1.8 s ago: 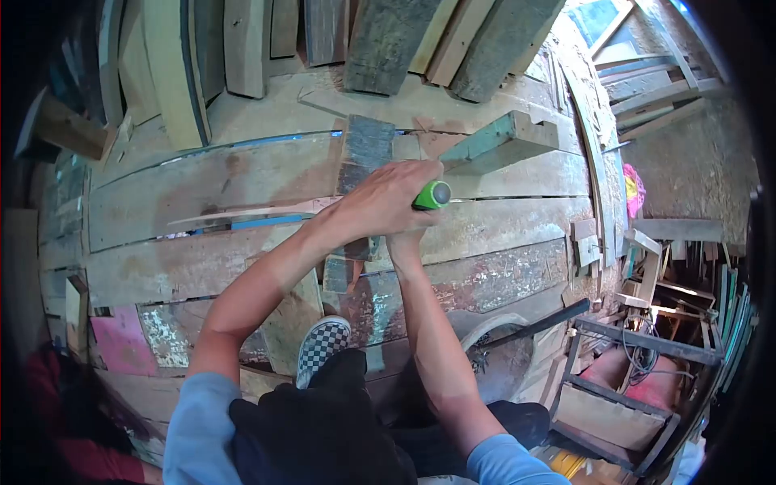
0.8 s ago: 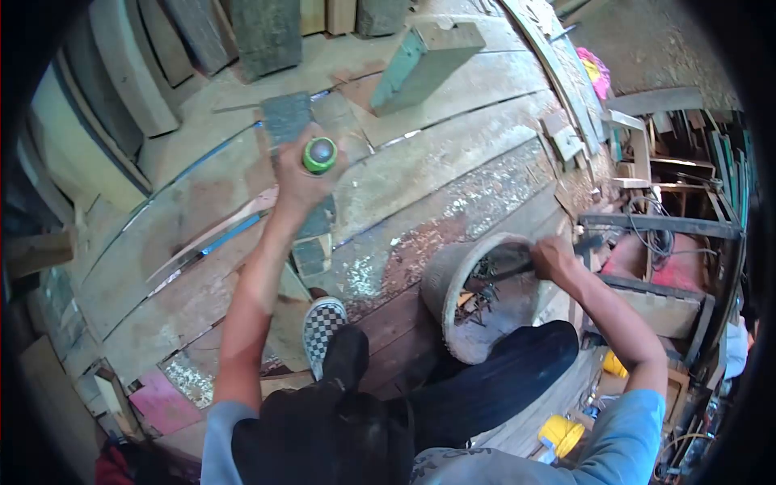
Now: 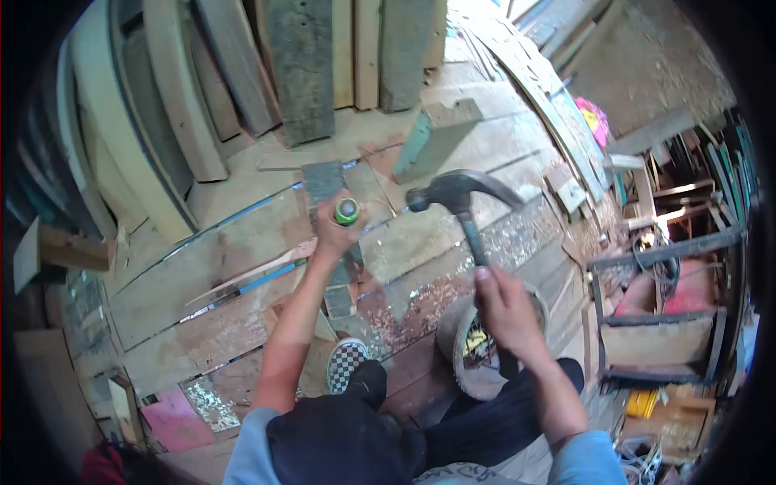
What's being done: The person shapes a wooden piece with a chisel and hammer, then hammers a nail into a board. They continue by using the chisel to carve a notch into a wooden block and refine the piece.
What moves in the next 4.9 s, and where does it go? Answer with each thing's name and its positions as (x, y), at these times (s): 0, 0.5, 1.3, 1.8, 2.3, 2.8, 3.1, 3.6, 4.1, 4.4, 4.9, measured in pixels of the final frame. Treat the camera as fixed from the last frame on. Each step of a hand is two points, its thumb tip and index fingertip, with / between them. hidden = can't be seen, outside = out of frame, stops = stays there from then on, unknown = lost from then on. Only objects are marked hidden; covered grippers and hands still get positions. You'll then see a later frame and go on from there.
green-handled chisel: (346, 211) (341, 213) (338, 209) (337, 198) (344, 193) (352, 210) (347, 213) (353, 212) (348, 210) (341, 210) (337, 215)
claw hammer: (468, 224) (402, 229) (437, 232) (441, 220) (436, 221) (434, 221) (437, 215) (426, 222) (443, 201) (403, 230) (418, 209)
left hand: (362, 206)/(351, 213) (357, 214)/(351, 212) (359, 201)/(350, 211) (368, 205)/(350, 206) (358, 202)/(350, 196) (373, 222)/(359, 211) (365, 214)/(353, 215) (368, 210)/(357, 209) (364, 207)/(351, 211) (359, 207)/(349, 207) (356, 203)/(343, 207)
right hand: (479, 271)/(477, 288) (419, 264)/(432, 271) (439, 260)/(439, 268) (449, 249)/(448, 269) (447, 246)/(451, 268) (445, 247)/(449, 268) (447, 251)/(446, 271) (441, 255)/(451, 265) (457, 235)/(458, 258) (427, 245)/(438, 255) (432, 236)/(430, 238)

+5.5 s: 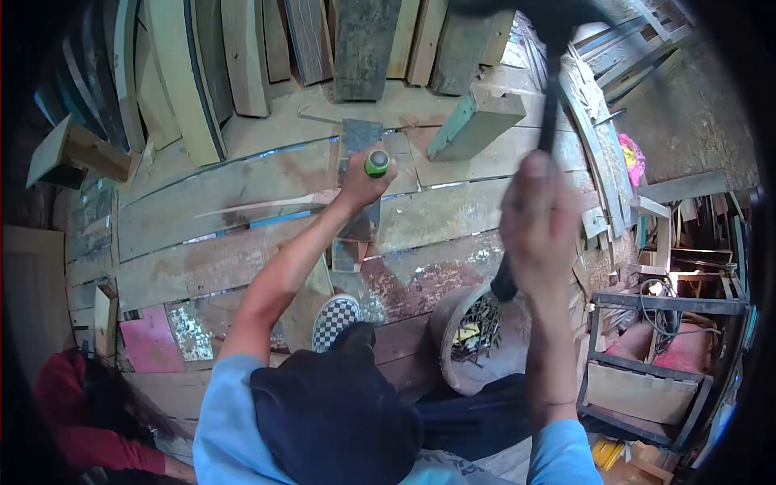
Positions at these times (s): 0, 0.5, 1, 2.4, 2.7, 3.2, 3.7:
green-handled chisel: (377, 162) (370, 167) (329, 172) (317, 220) (315, 226) (322, 243) (322, 231)
claw hammer: (550, 103) (573, 134) (528, 335) (531, 340) stops
thin tapered wooden piece: (285, 202) (285, 202) (285, 202) (348, 211) (351, 212) (345, 220) (356, 210)
left hand: (397, 166)/(383, 170) (389, 165)/(379, 169) (347, 159)/(332, 166) (334, 224)/(344, 204) (332, 233)/(343, 207) (336, 250)/(343, 218) (333, 235)/(334, 208)
right hand: (521, 162)/(504, 182) (564, 178)/(542, 214) (536, 340)/(548, 340) (384, 223)/(384, 214) (395, 208)/(381, 211) (400, 213)/(385, 220) (398, 213)/(374, 211)

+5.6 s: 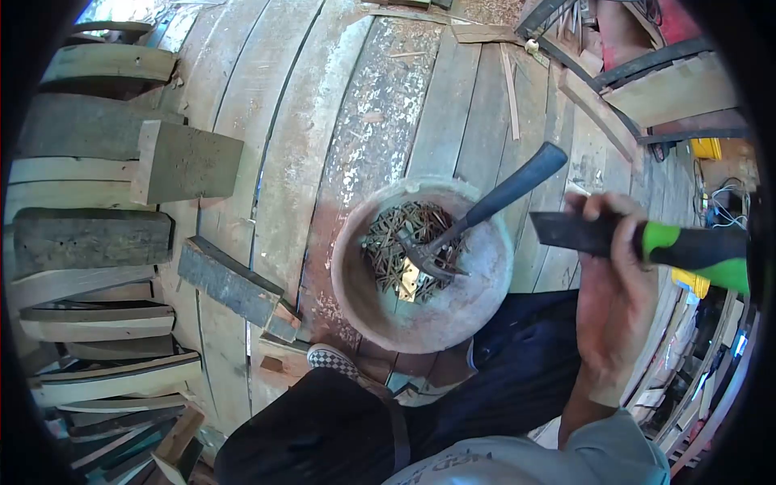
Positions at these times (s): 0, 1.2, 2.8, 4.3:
thin tapered wooden piece: hidden hidden (656, 484) outside

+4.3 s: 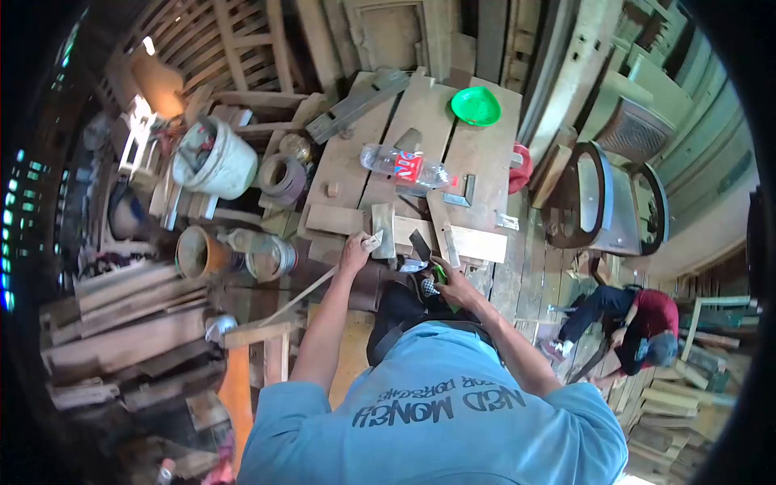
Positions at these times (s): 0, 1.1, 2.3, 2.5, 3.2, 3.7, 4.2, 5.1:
green-handled chisel: (434, 266) (380, 223) (364, 200) hidden hidden hidden (381, 198) (382, 200)
thin tapered wooden piece: (330, 274) (314, 223) (295, 217) (293, 194) stops
long wooden block mallet: (441, 227) (441, 227) (441, 227) (441, 227) (441, 227) (441, 227) (441, 221) (422, 181)
left hand: (370, 242)/(368, 238) (378, 223)/(370, 216) (378, 221)/(376, 203) (389, 221)/(395, 197) (396, 207)/(399, 194) (390, 209)/(391, 200) (396, 203)/(384, 202) (391, 207)/(385, 204)
right hand: (434, 285)/(433, 256) (388, 230)/(390, 233) (372, 172)/(383, 173) (365, 168)/(379, 160) (361, 167)/(368, 151) (359, 168)/(367, 151) (437, 253)/(456, 247) (380, 235)/(403, 225)

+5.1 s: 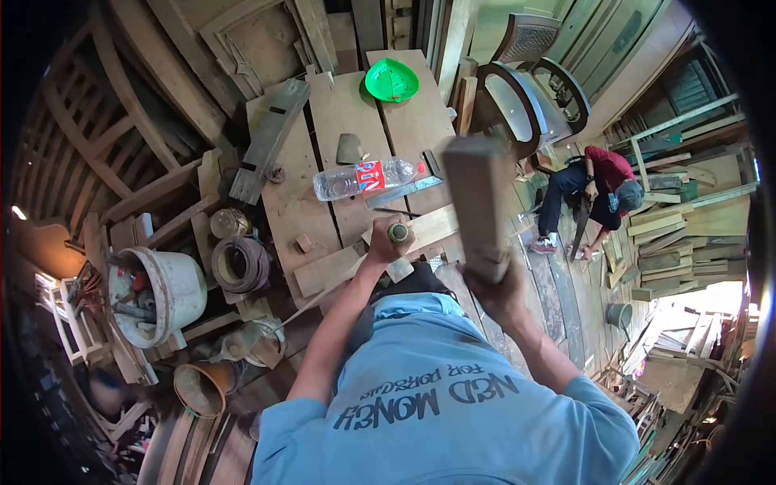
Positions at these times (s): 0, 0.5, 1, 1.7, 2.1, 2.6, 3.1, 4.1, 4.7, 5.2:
long wooden block mallet: (480, 204) (427, 242) (467, 220) (450, 209) (492, 194) (476, 246) (450, 215) (439, 236) (447, 249) (446, 227)
right hand: (460, 275)/(472, 252) (459, 280)/(468, 259) (460, 283)/(473, 264) (461, 279)/(477, 266) (466, 275)/(482, 256) (464, 282)/(473, 269) (467, 278)/(481, 265) (465, 284)/(471, 277) (470, 284)/(476, 278) (471, 276)/(482, 266)

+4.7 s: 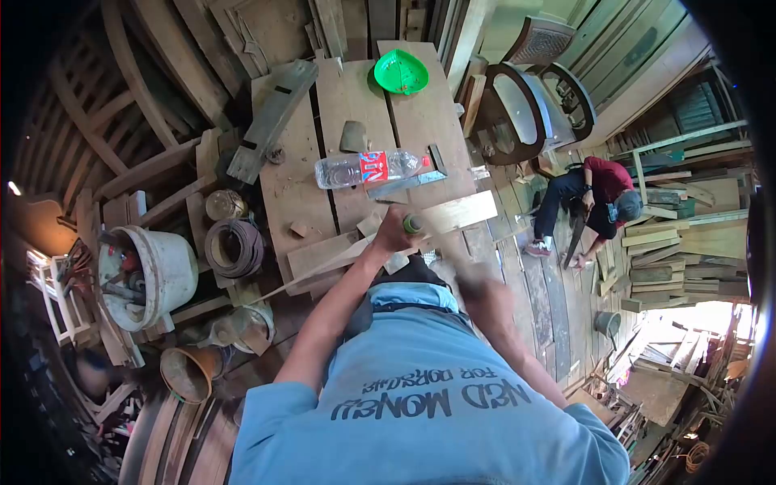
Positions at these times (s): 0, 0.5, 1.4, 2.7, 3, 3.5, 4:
green-handled chisel: (411, 224) (411, 224) (392, 215) (245, 286) (191, 331) (122, 375) (172, 299)
thin tapered wooden piece: (333, 262) (333, 262) (333, 262) (340, 233) (326, 216) (323, 223) (406, 219)
long wooden block mallet: (451, 246) (452, 223) (469, 166) (460, 219) stops
left hand: (425, 229)/(413, 227) (424, 225)/(412, 224) (410, 215)/(399, 218) (184, 340)/(194, 341) (133, 408)/(147, 400) (79, 443)/(90, 434) (193, 258)/(204, 234)
right hand: (473, 284)/(480, 277) (474, 276)/(486, 266) (459, 215)/(469, 210) (334, 233)/(325, 237) (317, 238)/(312, 228) (333, 217)/(322, 184) (402, 198)/(360, 206)

